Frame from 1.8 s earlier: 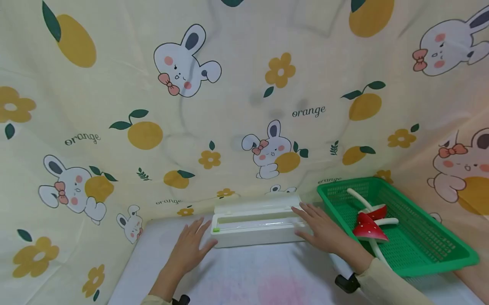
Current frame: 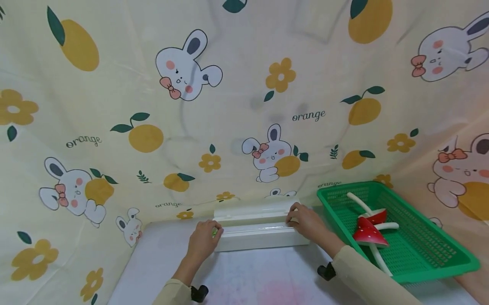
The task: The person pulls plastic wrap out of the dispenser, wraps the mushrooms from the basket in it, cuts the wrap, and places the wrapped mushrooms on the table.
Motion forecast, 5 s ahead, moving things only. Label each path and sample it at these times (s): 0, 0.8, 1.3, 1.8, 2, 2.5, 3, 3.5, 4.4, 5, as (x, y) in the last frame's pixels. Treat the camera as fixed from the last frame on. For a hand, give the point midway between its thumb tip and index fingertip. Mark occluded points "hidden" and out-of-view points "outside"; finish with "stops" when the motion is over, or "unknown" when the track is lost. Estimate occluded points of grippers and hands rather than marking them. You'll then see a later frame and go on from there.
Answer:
clear plastic wrap sheet: (256, 228) (256, 226) (255, 225) (255, 221) (255, 219) (255, 214) (254, 211) (254, 209) (254, 202) (254, 201)
left hand: (227, 230) (228, 225) (225, 220) (224, 215) (224, 212) (222, 205) (220, 199) (219, 193) (214, 184) (213, 181)
right hand: (292, 224) (292, 218) (293, 213) (295, 208) (295, 206) (295, 200) (296, 193) (296, 187) (296, 177) (298, 172)

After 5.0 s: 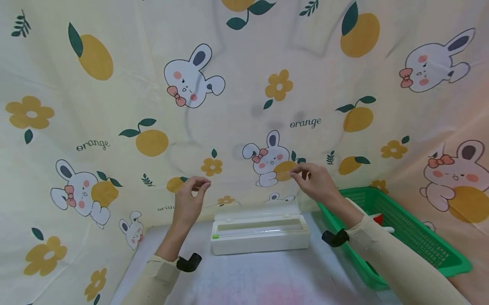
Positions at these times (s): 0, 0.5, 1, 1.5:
clear plastic wrap sheet: (254, 202) (254, 212) (259, 233) (263, 263)
left hand: (214, 183) (213, 202) (215, 235) (222, 276)
right hand: (295, 175) (301, 192) (310, 229) (315, 275)

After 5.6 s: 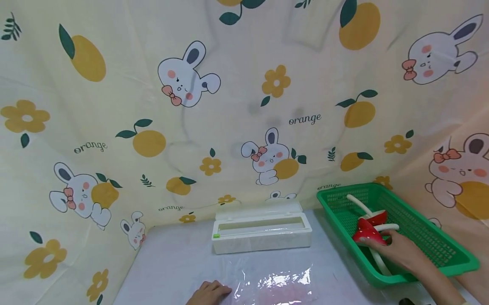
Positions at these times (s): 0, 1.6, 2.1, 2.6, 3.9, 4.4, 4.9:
clear plastic wrap sheet: (271, 278) (271, 278) (271, 278) (271, 278) (252, 287) (257, 280) (261, 274)
red-capped toy mushroom with white stem: (368, 235) (344, 208) (296, 233) (264, 263) (254, 270) stops
right hand: (377, 235) (353, 211) (302, 234) (269, 262) (259, 266) (260, 261) (265, 254)

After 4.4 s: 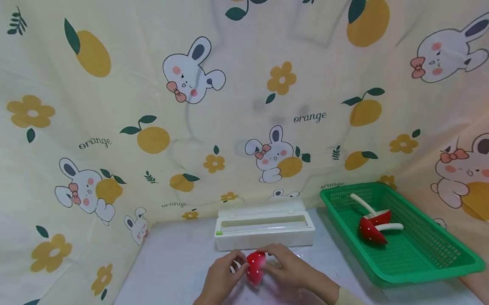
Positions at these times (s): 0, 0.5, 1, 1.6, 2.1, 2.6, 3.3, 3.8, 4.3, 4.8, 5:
clear plastic wrap sheet: (264, 279) (267, 272) (275, 263) (281, 265) (279, 264) (271, 264) (266, 262) (269, 259) (273, 247) (268, 239) (267, 237)
red-capped toy mushroom with white stem: (256, 267) (258, 266) (260, 263) (260, 261) (258, 260) (256, 259) (254, 256) (255, 253) (255, 246) (252, 237) (250, 235)
left hand: (253, 265) (258, 269) (262, 267) (263, 266) (261, 263) (259, 262) (257, 256) (256, 251) (256, 250) (255, 240) (255, 237)
right hand: (262, 259) (268, 252) (294, 262) (316, 285) (307, 267) (291, 252) (282, 264) (285, 258) (285, 249) (283, 240) (282, 233)

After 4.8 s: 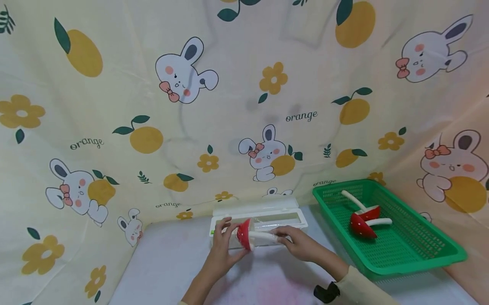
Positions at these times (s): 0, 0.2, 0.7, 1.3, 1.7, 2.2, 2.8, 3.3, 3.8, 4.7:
clear plastic wrap sheet: (261, 234) (261, 232) (261, 231) (258, 221) (259, 217) (259, 205) (258, 198) (258, 192) (257, 188) (260, 208)
red-capped toy mushroom with white stem: (246, 235) (245, 233) (245, 226) (245, 220) (244, 215) (243, 205) (242, 198) (243, 192) (242, 188) (245, 206)
left hand: (250, 238) (250, 235) (248, 225) (246, 222) (245, 217) (245, 207) (245, 199) (245, 194) (244, 190) (245, 206)
right hand: (277, 237) (276, 230) (273, 231) (273, 223) (273, 218) (272, 206) (273, 198) (273, 193) (274, 188) (273, 203)

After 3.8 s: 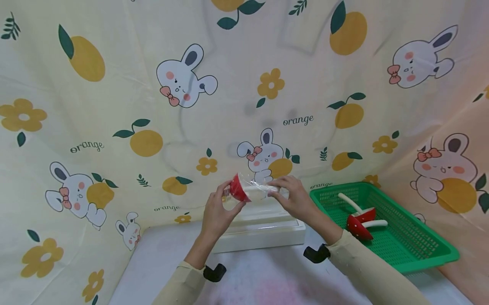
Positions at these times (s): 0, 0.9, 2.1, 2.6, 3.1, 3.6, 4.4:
clear plastic wrap sheet: (255, 190) (259, 209) (256, 230) (257, 227) (258, 226) (259, 213) (258, 203)
red-capped toy mushroom with white stem: (241, 190) (243, 208) (242, 231) (243, 228) (243, 224) (243, 216) (242, 203)
left hand: (242, 192) (243, 208) (233, 225) (245, 231) (248, 226) (246, 217) (245, 205)
right hand: (272, 190) (271, 205) (266, 227) (267, 226) (269, 225) (274, 213) (274, 201)

